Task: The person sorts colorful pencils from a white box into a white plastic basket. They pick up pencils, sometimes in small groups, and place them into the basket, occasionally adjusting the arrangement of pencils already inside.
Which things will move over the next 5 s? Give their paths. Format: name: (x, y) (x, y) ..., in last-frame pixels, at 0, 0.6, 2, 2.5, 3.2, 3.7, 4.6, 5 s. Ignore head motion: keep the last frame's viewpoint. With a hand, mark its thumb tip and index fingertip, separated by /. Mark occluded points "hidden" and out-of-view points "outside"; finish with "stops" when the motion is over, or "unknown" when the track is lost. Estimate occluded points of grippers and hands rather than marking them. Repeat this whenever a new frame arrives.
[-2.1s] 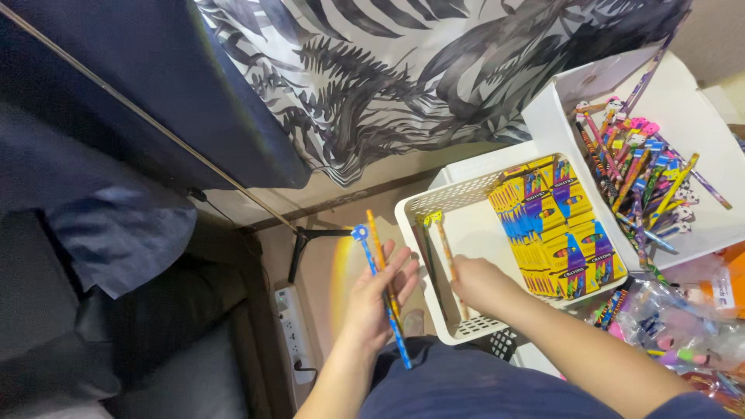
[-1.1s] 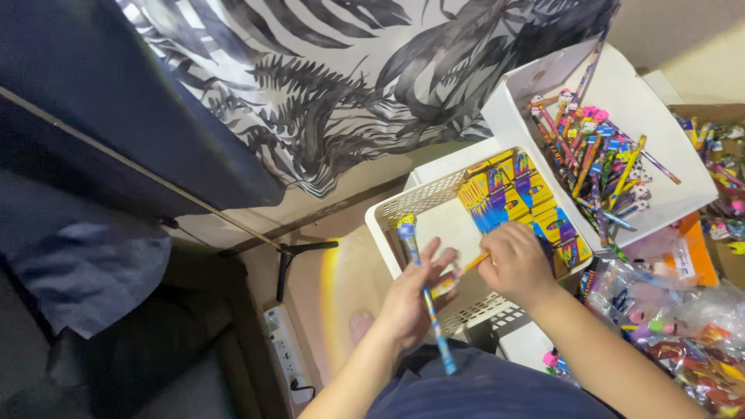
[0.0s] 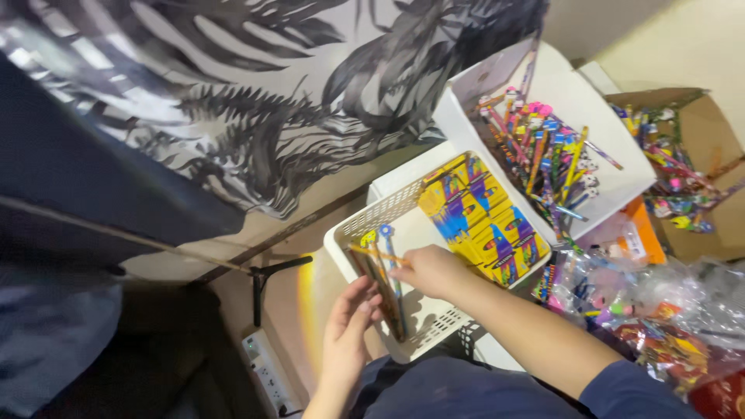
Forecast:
orange pencil with blue topper: hidden hidden (445, 208) (269, 281) (341, 263) (397, 259) (399, 283) (405, 276)
purple pencil with blue topper: hidden hidden hidden (330, 334) (361, 332) (392, 338) (375, 328) (393, 307)
blue pencil with pink topper: hidden hidden (467, 251) (299, 329) (335, 325) (379, 315) (357, 317) (373, 300)
green pencil with white topper: hidden hidden (496, 318) (328, 360) (349, 361) (376, 361) (360, 349) (381, 339)
left hand: (369, 312)/(366, 288) (372, 304)/(377, 290) (460, 296)/(448, 263) (310, 299)/(314, 304) (360, 307)/(359, 296) (404, 310)/(404, 301) (378, 303)/(373, 294) (388, 285)/(389, 272)
right hand: (392, 278)/(415, 280) (520, 189)/(543, 184) (471, 281)/(464, 239) (397, 286)/(365, 277) (414, 275)/(389, 261) (403, 258)/(391, 250) (394, 267)/(394, 233) (394, 306)/(386, 299)

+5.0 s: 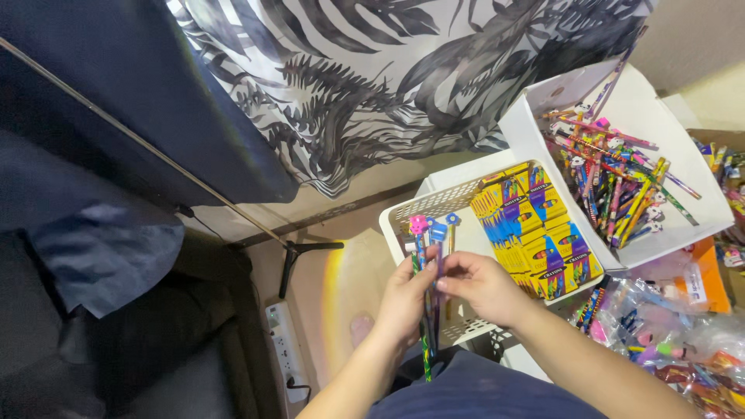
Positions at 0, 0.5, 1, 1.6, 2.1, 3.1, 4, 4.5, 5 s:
purple pencil with blue topper: (436, 291) (470, 260) (473, 253) (473, 253) (473, 253) (473, 253) hidden hidden hidden
blue pencil with pink topper: (423, 277) (412, 279) (458, 255) (455, 255) (455, 255) (455, 255) hidden hidden hidden
green pencil with white topper: (421, 317) (413, 316) (418, 305) (447, 300) (457, 266) (465, 259) hidden hidden hidden
bunch of striped pencils with orange and yellow toppers: hidden hidden hidden hidden hidden (647, 174) (452, 267) (427, 268) (439, 269)
purple pencil with white topper: hidden hidden hidden hidden hidden (658, 207) (465, 280) (489, 269) (488, 272)
blue pencil with pink topper: hidden hidden hidden hidden hidden hidden (421, 256) (423, 247) (449, 254)
left hand: (437, 268)/(438, 258) (424, 272)/(424, 257) (415, 262)/(419, 243) (433, 258)/(441, 246) (447, 284)/(433, 261) (448, 291)/(455, 277) (472, 266)/(480, 265) (437, 263)/(434, 262) (458, 277)/(449, 251)
right hand: (437, 290)/(430, 282) (462, 254)/(472, 250) (452, 267)/(454, 273) (450, 298)/(445, 297) (450, 260)/(456, 277) (644, 187)/(646, 191) (473, 299)/(473, 282) (493, 252)/(490, 256) (468, 239)/(464, 240)

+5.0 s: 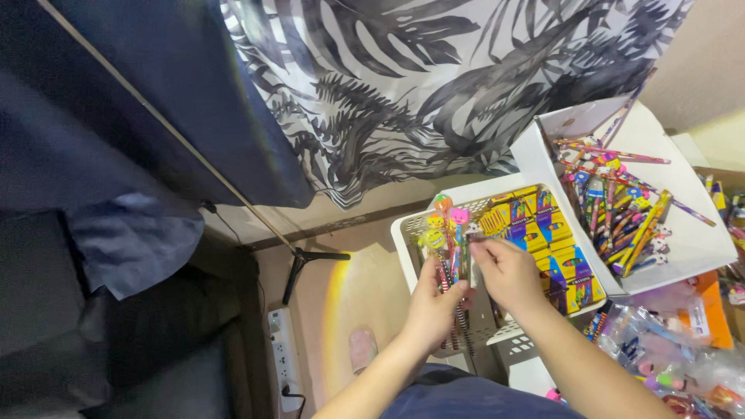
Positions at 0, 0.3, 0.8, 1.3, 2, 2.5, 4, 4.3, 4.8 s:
bunch of striped pencils with orange and yellow toppers: (448, 279) (453, 274) (445, 275) (432, 282) (435, 278) (457, 279) (433, 295) (432, 297) (409, 304)
blue pencil with pink topper: (459, 265) (483, 256) (477, 278) (460, 273) (460, 273) hidden hidden hidden hidden
bunch of pencils with blue and pink toppers: hidden hidden hidden (613, 196) (621, 202) (520, 254) (463, 288) (471, 278) (465, 270)
left hand: (466, 289)/(458, 263) (470, 281)/(464, 258) (461, 289)/(459, 266) (445, 289)/(438, 283) (456, 283)/(458, 276) (493, 280)/(464, 286) (466, 298)/(453, 295) (465, 298)/(459, 295) (436, 318)/(444, 282)
right hand: (477, 253)/(474, 254) (483, 251)/(477, 267) (469, 275)/(472, 278) (608, 210)/(622, 216) (620, 239)/(622, 231) (527, 301)/(525, 291) (459, 268)/(444, 267) (463, 258)/(464, 262) (473, 247)/(470, 265)

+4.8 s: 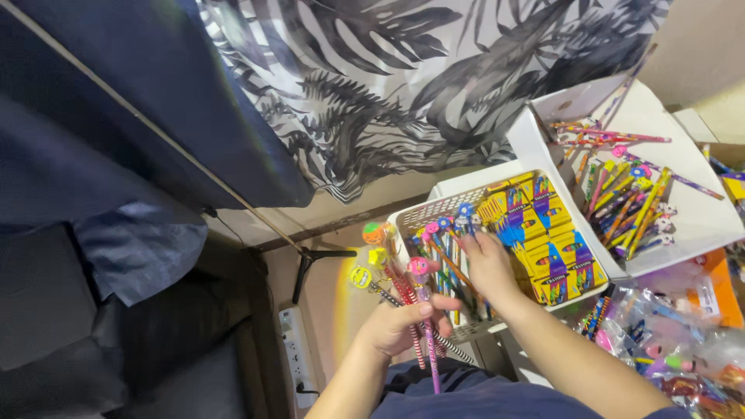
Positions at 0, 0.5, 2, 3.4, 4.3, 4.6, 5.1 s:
bunch of striped pencils with orange and yellow toppers: (405, 303) (400, 299) (406, 297) (410, 306) (360, 271) (433, 286) (441, 277)
bunch of orange and yellow pencils with white toppers: hidden (630, 212) (716, 199) (540, 261) (608, 199) (604, 212) (604, 212)
left hand: (432, 315)/(440, 279) (423, 300)/(423, 264) (433, 291)/(424, 294) (446, 308)/(428, 311) (398, 281)/(393, 277) (457, 307)/(458, 292) (472, 283)/(469, 264)
right hand: (469, 242)/(468, 261) (612, 186)/(620, 180) (683, 204)/(708, 173) (523, 262)/(521, 247) (597, 229)/(608, 211) (612, 220)/(623, 197) (466, 340)/(449, 339)

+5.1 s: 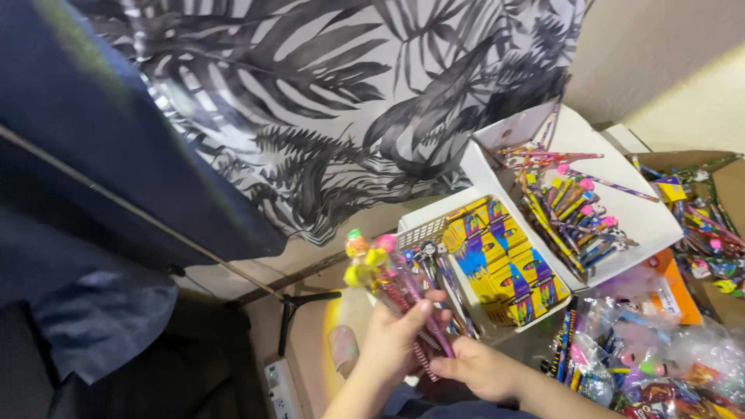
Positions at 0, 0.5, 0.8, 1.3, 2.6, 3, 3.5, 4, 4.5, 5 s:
bunch of striped pencils with orange and yellow toppers: (402, 307) (403, 335) (399, 338) (390, 350) (433, 305) (537, 253) (517, 247) (515, 258) stops
bunch of orange and yellow pencils with white toppers: (553, 227) (553, 227) (553, 227) (553, 227) (553, 227) (553, 227) (553, 227) (547, 222) (550, 216) (614, 211)
left hand: (428, 309)/(426, 291) (434, 362)/(435, 347) (411, 384)/(430, 345) (398, 365)/(418, 339) (480, 338)/(489, 321) (432, 339)/(437, 318) (390, 347)/(392, 327) (396, 334)/(398, 322) (438, 351)/(443, 342) (429, 345)/(434, 335)
right hand: (432, 369)/(418, 370) (422, 411)/(417, 404) outside/(425, 416) outside/(411, 416) (464, 359)/(472, 363) (541, 313)/(530, 299) (529, 295)/(543, 273) (560, 232)/(572, 220) (548, 248)/(560, 218) (600, 224)/(603, 210)

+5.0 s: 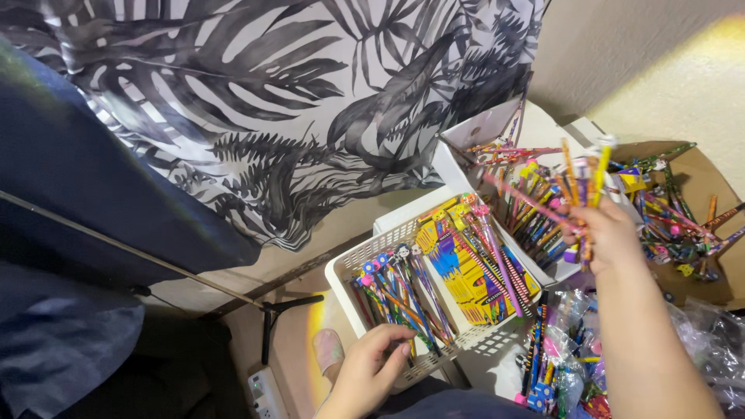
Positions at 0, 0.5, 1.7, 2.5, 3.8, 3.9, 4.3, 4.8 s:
bunch of orange and yellow pencils with white toppers: (584, 204) (558, 233) (325, 308) (385, 324) (354, 344) (363, 346) (373, 345) (381, 342)
orange patterned pencil: hidden hidden hidden hidden (401, 309) (392, 312) (391, 335) (390, 320)
left hand: (408, 353)/(413, 342) (472, 331)/(469, 302) (338, 307)/(349, 302) (393, 325)/(391, 326) (351, 320)/(352, 334) (362, 325)/(364, 326) (373, 322)/(383, 313) (376, 316)/(383, 302)
right hand: (571, 219)/(573, 205) (540, 251)/(544, 239) (432, 302)/(429, 289) (405, 358)/(395, 298) (394, 289)/(395, 291) (393, 300)/(396, 295) (404, 298)/(392, 296) (379, 358)/(375, 360)

